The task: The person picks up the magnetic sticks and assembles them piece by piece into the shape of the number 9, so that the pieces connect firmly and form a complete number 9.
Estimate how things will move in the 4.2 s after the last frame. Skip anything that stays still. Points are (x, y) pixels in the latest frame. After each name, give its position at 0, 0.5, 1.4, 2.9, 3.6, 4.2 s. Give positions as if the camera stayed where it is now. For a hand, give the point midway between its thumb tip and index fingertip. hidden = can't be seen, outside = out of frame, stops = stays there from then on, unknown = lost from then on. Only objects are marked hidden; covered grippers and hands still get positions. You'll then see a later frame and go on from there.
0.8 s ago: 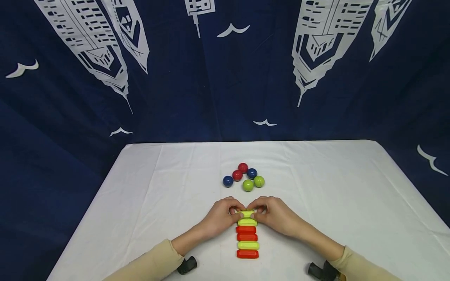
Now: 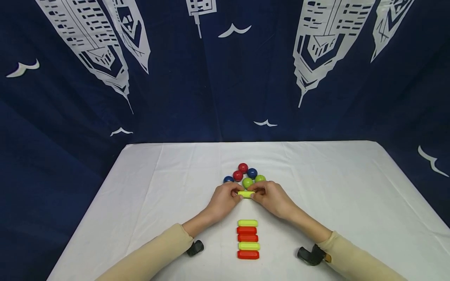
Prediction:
yellow-green magnetic stick: (247, 223) (247, 223) (247, 223) (247, 223) (249, 220) (234, 201)
green magnetic ball: (260, 180) (262, 176) (261, 189) stops
left hand: (247, 194) (248, 193) (247, 191) (241, 191) (255, 220) (240, 198)
right hand: (255, 194) (265, 178) (262, 191) (261, 187) stops

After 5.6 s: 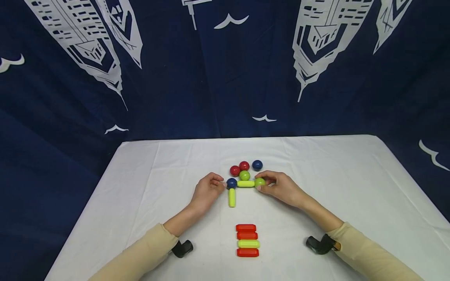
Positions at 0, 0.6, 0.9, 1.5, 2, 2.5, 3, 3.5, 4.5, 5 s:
red magnetic ball: (235, 171) (234, 170) (233, 169) (224, 187) (229, 212) (231, 211) (231, 210) (232, 207) stops
left hand: (230, 183) (240, 169) (238, 167) (230, 186) (235, 212) (237, 211) (237, 210) (238, 207) stops
right hand: (261, 184) (261, 184) (261, 184) (261, 184) (261, 184) (265, 183) (235, 199) (238, 199) (249, 216) (250, 226)

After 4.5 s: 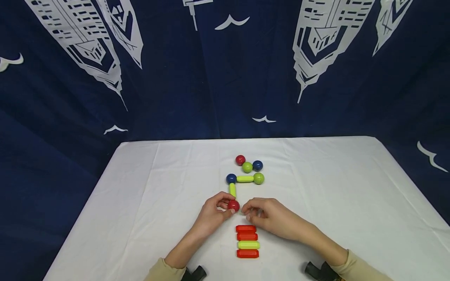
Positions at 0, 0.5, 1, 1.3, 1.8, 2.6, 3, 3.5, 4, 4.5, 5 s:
red magnetic stick: (246, 229) (245, 228) (250, 207) stops
red magnetic stick: (247, 237) (247, 237) (247, 237) (247, 237) (247, 237) (245, 234) (256, 222) (270, 197) (267, 188) (263, 190) (261, 190)
right hand: (250, 216) (250, 226) (256, 207) (255, 205) (252, 225) (247, 233) (259, 220) (275, 194) (274, 185) (270, 188) (267, 189)

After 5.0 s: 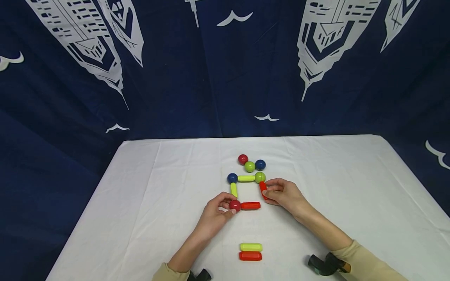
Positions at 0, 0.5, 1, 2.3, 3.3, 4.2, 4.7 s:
blue magnetic ball: (260, 165) (260, 165) (260, 164) (266, 205) stops
right hand: (270, 189) (277, 174) (264, 162) (271, 206) (268, 191) (269, 189) (272, 211)

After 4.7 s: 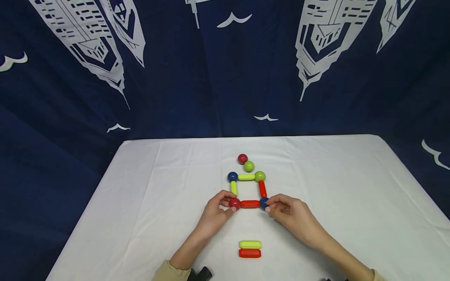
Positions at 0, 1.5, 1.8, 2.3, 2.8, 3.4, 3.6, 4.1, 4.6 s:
yellow-green magnetic stick: (250, 244) (270, 223) (270, 219) stops
green magnetic ball: (249, 166) (249, 166) (249, 166) (249, 166) (249, 166) (249, 166) (249, 166) (248, 166) (261, 162)
right hand: (271, 209) (272, 221) (275, 217) (274, 216) (282, 194) (268, 167) (261, 164) (254, 165) (264, 161)

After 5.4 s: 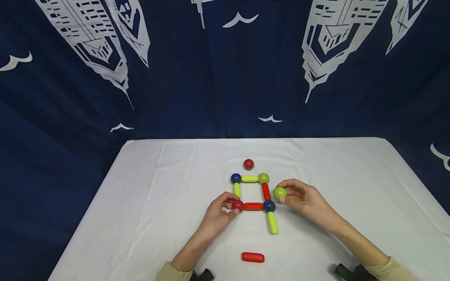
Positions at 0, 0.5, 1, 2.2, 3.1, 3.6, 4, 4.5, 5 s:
red magnetic stick: (253, 257) (253, 257) (253, 257) (253, 257) (257, 242) stops
green magnetic ball: (280, 193) (285, 228) (277, 241) stops
left hand: (244, 204) (244, 204) (244, 204) (257, 258) (260, 246) (255, 238) (237, 206) (235, 165) (248, 161)
right hand: (284, 194) (289, 229) (277, 242) stops

